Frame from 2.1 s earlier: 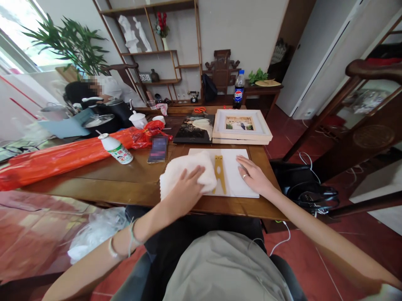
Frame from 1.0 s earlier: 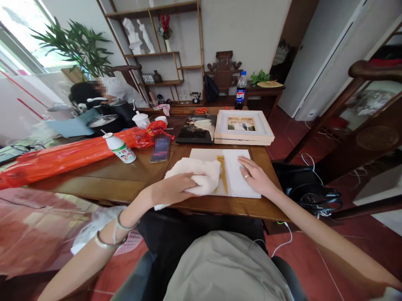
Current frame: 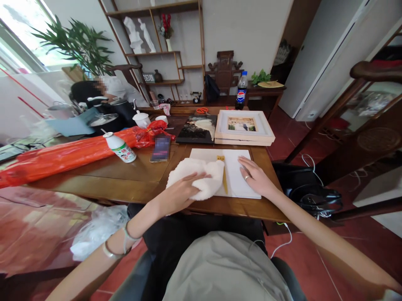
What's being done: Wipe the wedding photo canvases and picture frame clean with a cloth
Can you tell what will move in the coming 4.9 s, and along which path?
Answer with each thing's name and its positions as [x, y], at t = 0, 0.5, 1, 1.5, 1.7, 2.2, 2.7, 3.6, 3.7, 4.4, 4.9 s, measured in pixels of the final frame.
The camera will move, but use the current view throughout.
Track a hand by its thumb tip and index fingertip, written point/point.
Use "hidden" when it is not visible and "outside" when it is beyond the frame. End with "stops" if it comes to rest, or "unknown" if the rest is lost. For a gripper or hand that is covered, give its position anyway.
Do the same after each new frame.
white cloth: [196, 178] [200, 158] [205, 169] [208, 182] [206, 186] [215, 151] [226, 150] [219, 170] [222, 181] [195, 152] [230, 162]
left hand: [192, 195]/[196, 200] [206, 167]/[211, 166] [214, 180]/[219, 177] [218, 201]/[219, 199] [216, 205]/[219, 203] [232, 153]/[225, 155] [236, 153]/[235, 154] [235, 180]/[236, 177] [237, 193]/[238, 190] [199, 161]/[204, 159] [240, 175]/[242, 174]
right hand: [240, 169]/[235, 159] [241, 169]/[235, 159] [240, 168]/[234, 158] [240, 168]/[234, 158] [239, 168]/[235, 158] [240, 168]/[235, 159] [241, 168]/[235, 162] [243, 171]/[235, 158] [243, 170]/[235, 158] [240, 168]/[235, 158] [254, 157]/[249, 150]

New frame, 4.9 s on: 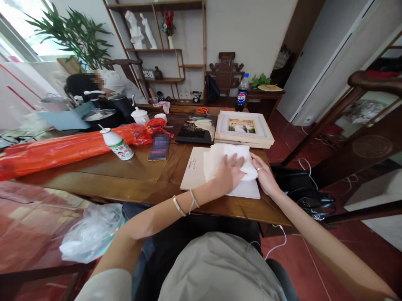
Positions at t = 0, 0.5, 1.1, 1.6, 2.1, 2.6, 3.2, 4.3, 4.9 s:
white cloth: [229, 164] [189, 181] [170, 175] [159, 178] [159, 163] stops
white wedding portrait canvas: [200, 172] [226, 168] [231, 184] [238, 191] [256, 113] [198, 140] [187, 121] [193, 124] [192, 117]
dark wedding photo canvas: [197, 129] [197, 129] [197, 129] [197, 129] [197, 129] hidden hidden [182, 138] [180, 135]
left hand: [239, 177]/[241, 176] [195, 199]/[194, 206] [169, 192]/[179, 197] [154, 197]/[160, 204] [174, 173]/[172, 149] [179, 151]/[179, 144] [174, 128]/[174, 124] [186, 139]/[184, 131] [174, 125]/[171, 125]
right hand: [253, 159]/[249, 152] [233, 183]/[228, 165] [221, 217]/[223, 195] [249, 213]/[236, 201] [270, 110]/[270, 116] [220, 115]/[215, 119] [191, 141]/[188, 138] [193, 129]/[195, 126] [193, 124]/[194, 120]

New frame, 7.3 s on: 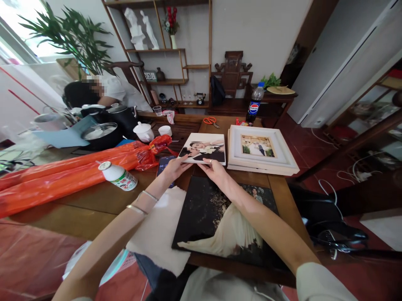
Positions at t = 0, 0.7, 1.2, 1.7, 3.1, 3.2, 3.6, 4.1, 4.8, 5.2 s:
dark wedding photo canvas: [226, 220] [226, 220] [226, 220] [226, 220] [226, 220] [226, 220] [226, 220] [226, 220] [232, 214] [239, 211]
left hand: [188, 155]/[190, 155] [193, 158]/[191, 158] [194, 159]/[189, 160] [194, 162]/[188, 162] [228, 168]/[235, 159] [232, 169]/[235, 160] [231, 167]/[232, 158] [200, 175]/[200, 170] [196, 208]/[190, 199] [198, 208]/[192, 201]
right hand: [203, 160]/[205, 155] [260, 171]/[258, 156] [262, 168]/[255, 162] [260, 167]/[254, 162] [287, 162]/[285, 165] [287, 162]/[286, 166] [286, 161]/[289, 167] [295, 187]/[296, 176] [283, 213]/[282, 201] [295, 212]/[293, 194]

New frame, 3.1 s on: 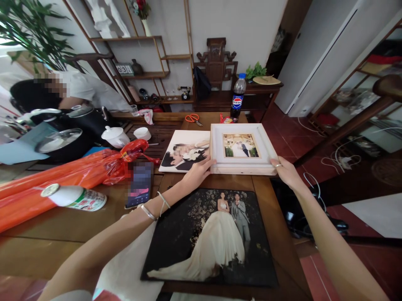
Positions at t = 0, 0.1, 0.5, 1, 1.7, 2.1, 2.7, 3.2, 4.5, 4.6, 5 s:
white cloth: [129, 268] [129, 268] [129, 268] [129, 268] [129, 268] [129, 268] [129, 268] [129, 268] [181, 215] stops
dark wedding photo canvas: [210, 233] [210, 233] [210, 233] [210, 233] [212, 226] [219, 222] [216, 223] [219, 222] [219, 219] [218, 220] [216, 217]
left hand: [211, 171]/[217, 161] [214, 172]/[217, 162] [214, 170]/[215, 160] [174, 188]/[174, 180] [170, 226]/[166, 215] [171, 227]/[167, 217] [172, 227]/[167, 214] [174, 260]/[173, 224] [180, 242]/[202, 212] [179, 240]/[202, 212] [177, 241]/[201, 214]
right hand: [272, 160]/[270, 163] [272, 160]/[271, 163] [270, 159]/[274, 165] [278, 190]/[280, 176] [265, 220]/[265, 205] [278, 217]/[276, 196] [254, 227]/[254, 216] [257, 221]/[259, 206] [249, 226]/[244, 205] [249, 224]/[245, 202] [249, 213]/[246, 200]

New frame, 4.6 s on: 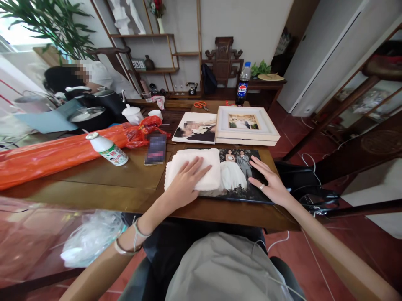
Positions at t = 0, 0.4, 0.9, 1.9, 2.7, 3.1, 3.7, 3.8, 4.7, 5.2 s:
white cloth: [192, 171] [191, 170] [194, 157] [197, 154] [193, 151] [205, 190] [208, 170] [217, 180] [238, 157] [215, 177]
left hand: [191, 187]/[210, 166] [189, 187]/[209, 168] [189, 177]/[208, 157] [202, 166]/[210, 150] [198, 162]/[203, 146] [206, 209]/[221, 184] [214, 189]/[225, 169] [221, 197]/[233, 176] [253, 164]/[252, 153] [223, 194]/[233, 174]
right hand: [250, 177]/[247, 161] [250, 170]/[247, 161] [247, 172]/[243, 160] [244, 176]/[241, 161] [244, 176]/[241, 161] [243, 175]/[240, 161] [245, 173]/[243, 159] [246, 172]/[245, 157] [251, 170]/[244, 161] [250, 169]/[245, 158]

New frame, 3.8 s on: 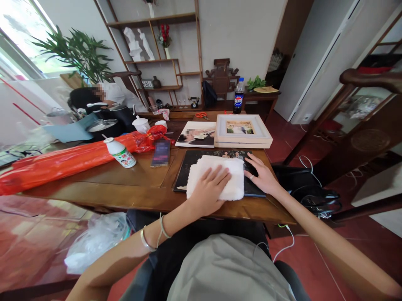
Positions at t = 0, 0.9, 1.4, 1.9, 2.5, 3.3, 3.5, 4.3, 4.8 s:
white cloth: [216, 178] [234, 158] [214, 176] [199, 169] [186, 157] [194, 161] [202, 191] [203, 185] [195, 158]
left hand: [220, 193]/[230, 173] [248, 163]/[248, 153] [221, 191]/[230, 172] [208, 184]/[218, 165] [195, 167]/[200, 152] [198, 176]/[210, 160] [197, 209]/[221, 188] [203, 201]/[221, 180] [204, 172]/[210, 157]

